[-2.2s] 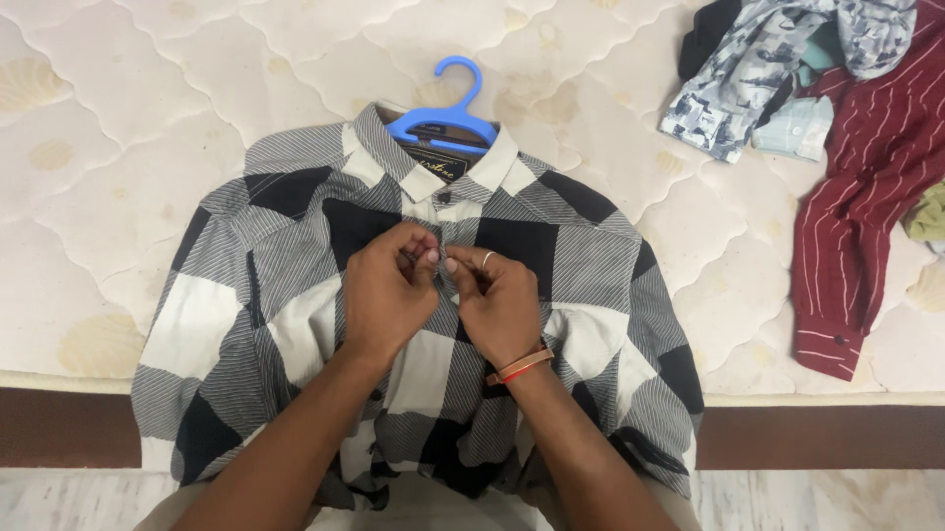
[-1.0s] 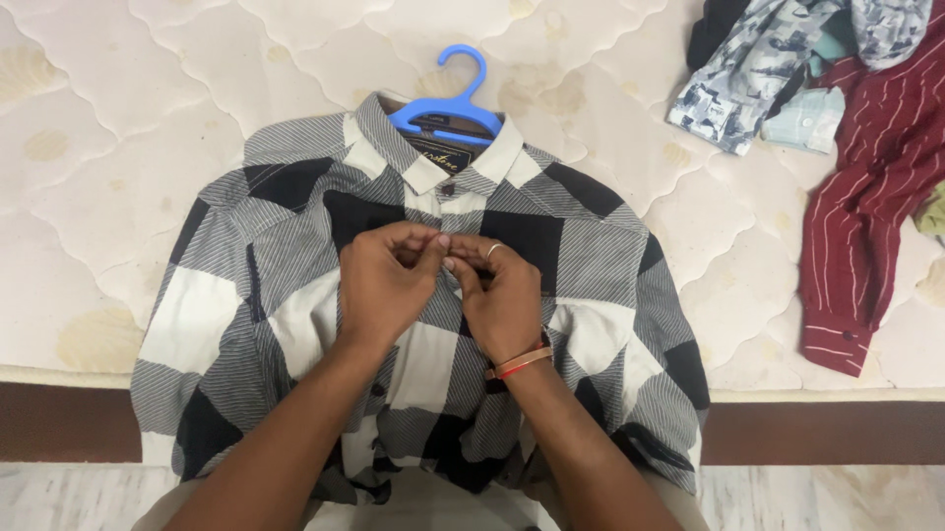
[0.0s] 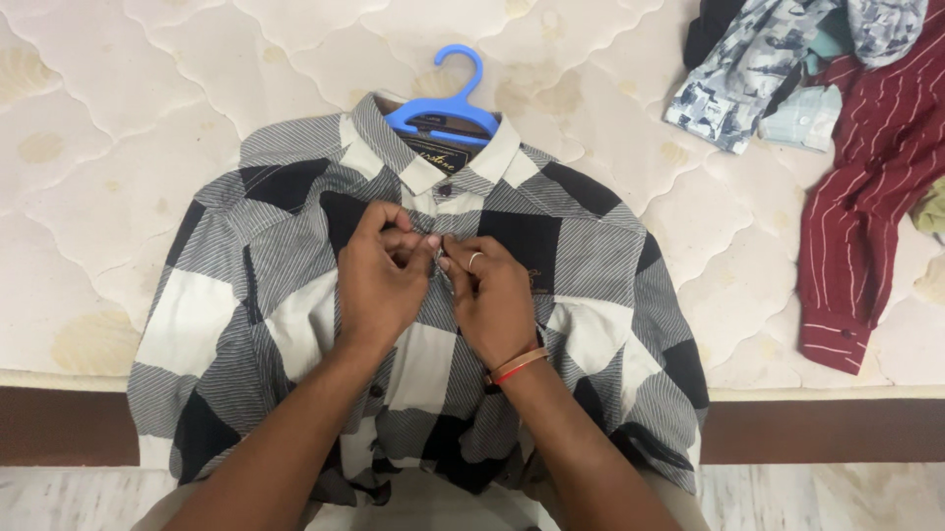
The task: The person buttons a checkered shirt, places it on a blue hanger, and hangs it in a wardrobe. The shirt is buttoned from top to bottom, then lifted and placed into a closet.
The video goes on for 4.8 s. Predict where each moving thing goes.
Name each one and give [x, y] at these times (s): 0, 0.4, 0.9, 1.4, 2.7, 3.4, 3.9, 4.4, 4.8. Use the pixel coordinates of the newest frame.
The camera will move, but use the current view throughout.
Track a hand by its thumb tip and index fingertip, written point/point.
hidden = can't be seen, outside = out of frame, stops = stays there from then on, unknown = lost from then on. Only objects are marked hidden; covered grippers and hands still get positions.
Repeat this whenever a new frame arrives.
black and white checkered shirt on a blue hanger: [425, 313] [422, 312] [423, 301] [418, 243] [401, 227] [405, 242] [393, 240] stops
left hand: [435, 236]/[412, 234] [436, 236]/[415, 236] [364, 191]/[355, 180] [328, 145]/[311, 110] [411, 210]/[387, 160] [397, 198]/[388, 183] [400, 208]/[400, 186] [397, 197]/[400, 187] [404, 197]/[404, 189]
right hand: [445, 259]/[443, 240] [444, 259]/[441, 240] [516, 237]/[525, 211] [511, 169]/[520, 139] [473, 199]/[488, 173] [419, 206]/[436, 175] [428, 205]/[431, 179] [438, 205]/[431, 177] [428, 206]/[427, 192]

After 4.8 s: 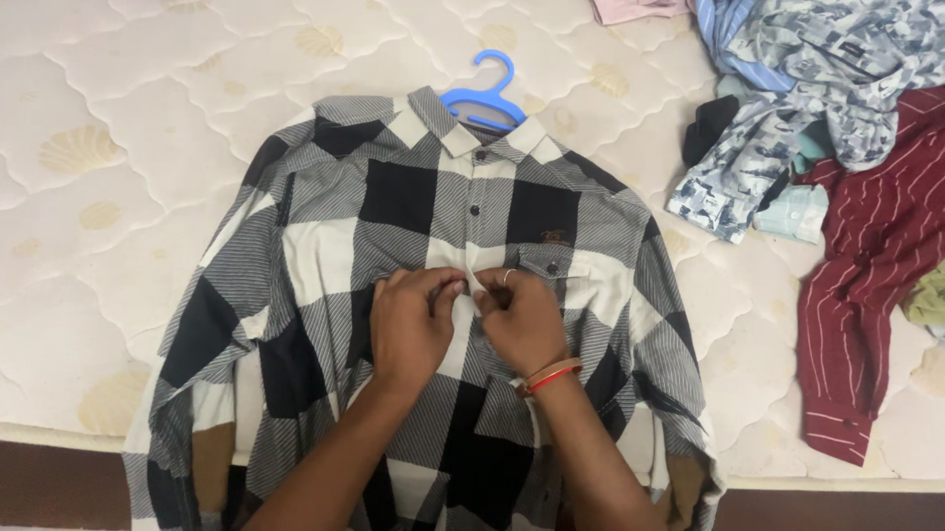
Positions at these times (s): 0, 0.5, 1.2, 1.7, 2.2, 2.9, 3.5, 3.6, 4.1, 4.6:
left hand: [459, 284]/[459, 277] [462, 284]/[463, 276] [466, 286]/[458, 281] [465, 287]/[440, 258] [464, 287]/[439, 273] [458, 280]/[437, 272] [442, 284]/[450, 272] [443, 288]/[446, 277] [423, 354]/[409, 319] [423, 339]/[422, 316]
right hand: [478, 293]/[478, 281] [474, 298]/[472, 287] [471, 298]/[466, 284] [470, 290]/[472, 290] [475, 288]/[476, 289] [476, 286]/[476, 293] [469, 337]/[469, 298] [476, 328]/[469, 297] [484, 339]/[465, 290] [487, 340]/[487, 292]

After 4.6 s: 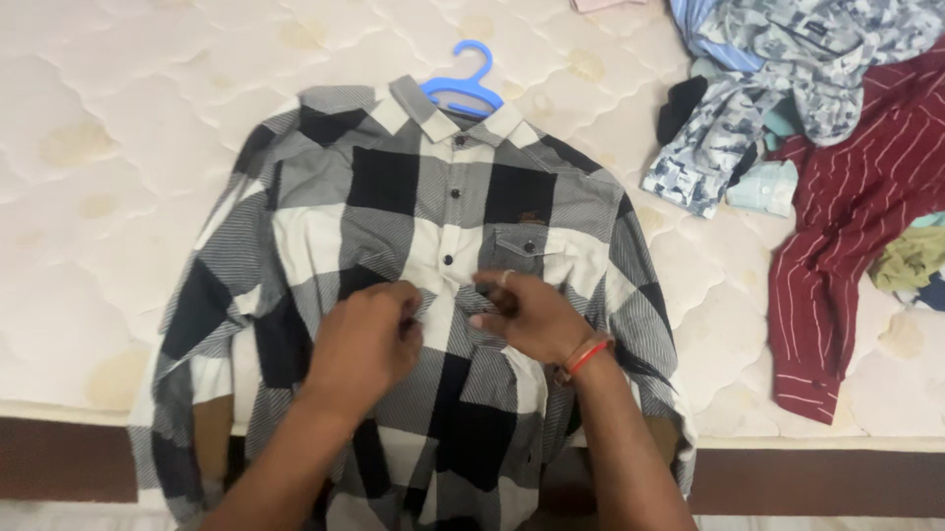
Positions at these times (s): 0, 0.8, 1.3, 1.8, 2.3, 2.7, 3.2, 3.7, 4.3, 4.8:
left hand: [413, 329]/[411, 307] [437, 337]/[436, 325] [440, 334]/[446, 325] [438, 342]/[440, 335] [450, 345]/[436, 340] [438, 345]/[433, 342] [438, 342]/[431, 331] [439, 343]/[429, 334] [436, 345]/[421, 339] [435, 345]/[421, 345]
right hand: [476, 327]/[474, 281] [455, 340]/[458, 329] [457, 339]/[456, 328] [461, 347]/[448, 340] [441, 358]/[443, 351] [445, 357]/[443, 350] [442, 351]/[444, 352] [448, 344]/[446, 350] stops

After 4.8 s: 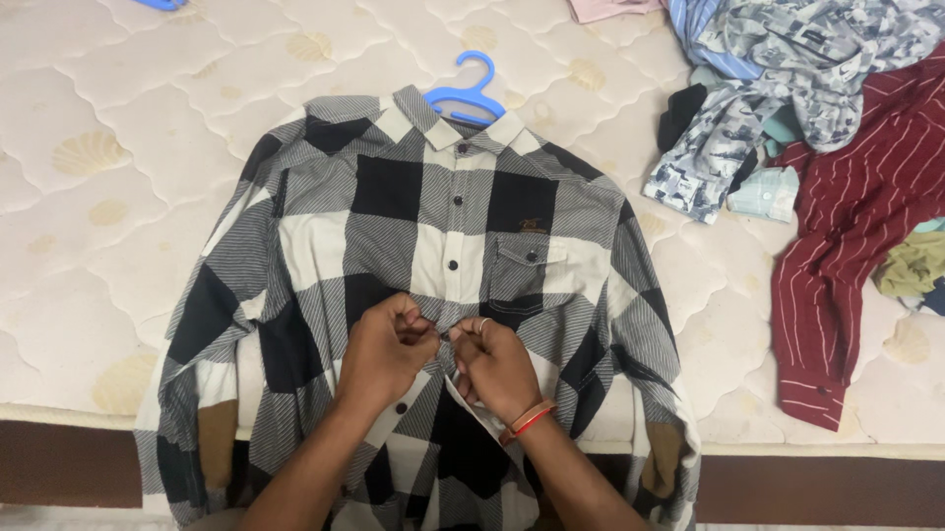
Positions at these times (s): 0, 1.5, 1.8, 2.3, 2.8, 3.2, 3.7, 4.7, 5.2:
black and white checkered shirt on a blue hanger: [433, 305] [442, 333] [450, 324] [460, 300] [470, 309] [469, 309] [478, 306] [447, 299] [449, 302]
left hand: [436, 338]/[422, 338] [457, 365]/[450, 384] [486, 414]/[470, 403] [466, 392]/[458, 380] [503, 439]/[492, 394] [440, 424]/[446, 410] [280, 391]/[258, 368] [462, 372]/[457, 365] [470, 384]/[463, 377]
right hand: [454, 334]/[446, 339] [486, 437]/[500, 392] [520, 433]/[528, 426] [586, 407]/[591, 406] [560, 382]/[569, 373] [485, 375]/[492, 350] [484, 397]/[446, 358] [474, 369]/[472, 364] [477, 375]/[477, 371]

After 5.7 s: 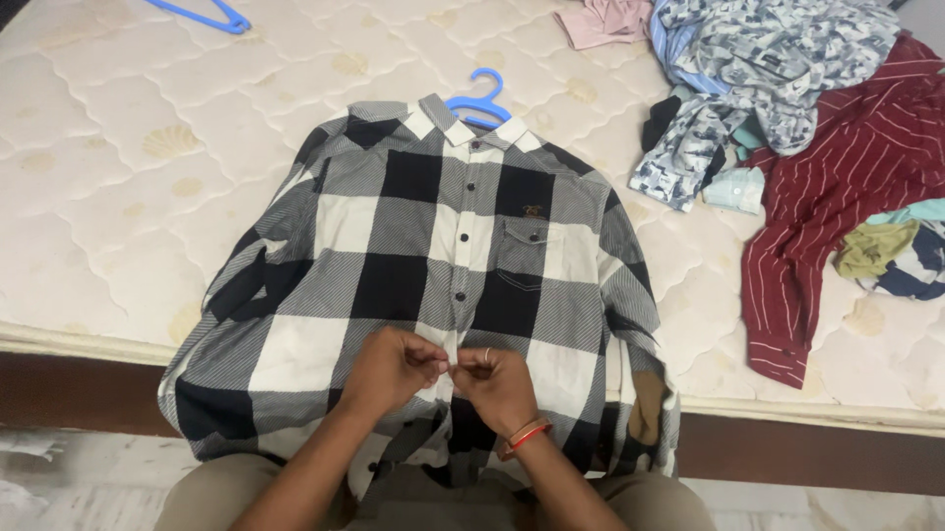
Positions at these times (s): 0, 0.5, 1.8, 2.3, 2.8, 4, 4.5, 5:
left hand: [444, 365]/[445, 360] [446, 364]/[445, 357] [438, 355]/[438, 352] [433, 354]/[431, 342] [434, 355]/[423, 340] [441, 364]/[421, 350] [439, 363]/[418, 356] [439, 363]/[421, 357]

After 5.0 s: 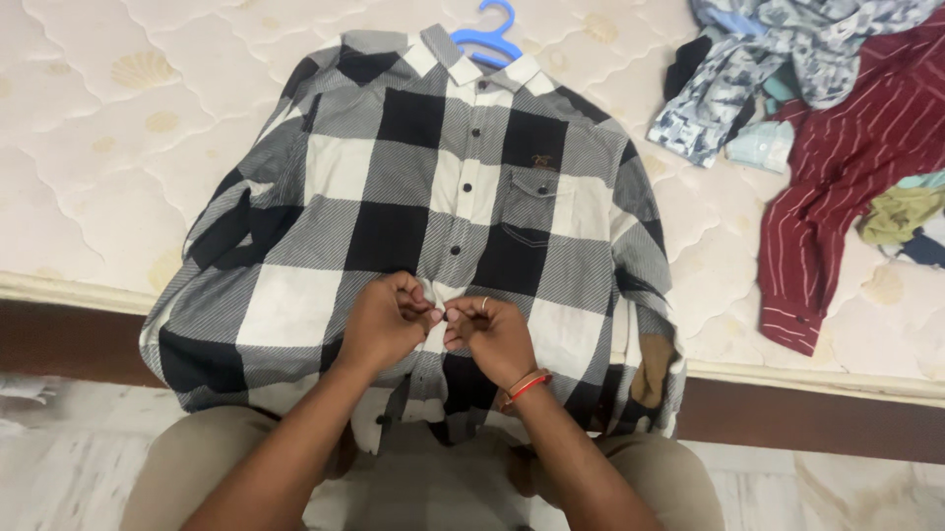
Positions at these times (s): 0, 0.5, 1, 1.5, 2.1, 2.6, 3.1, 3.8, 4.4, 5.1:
black and white checkered shirt on a blue hanger: [433, 240] [438, 237] [444, 233] [454, 230] [452, 235] [446, 235] [449, 236] stops
left hand: [438, 315]/[420, 308] [421, 322]/[409, 320] [412, 353]/[406, 346] [420, 342]/[410, 334] [405, 354]/[407, 345] [408, 349]/[408, 344] [423, 351]/[413, 340] [421, 353]/[424, 340] [420, 349]/[420, 339] [427, 352]/[419, 348]
right hand: [450, 313]/[442, 312] [458, 326]/[454, 328] [464, 344]/[456, 342] [448, 349]/[440, 343] [441, 353]/[427, 344] [430, 350]/[430, 340] [426, 353]/[427, 344] [427, 356]/[439, 341] [448, 350]/[445, 333] [446, 351]/[440, 340]

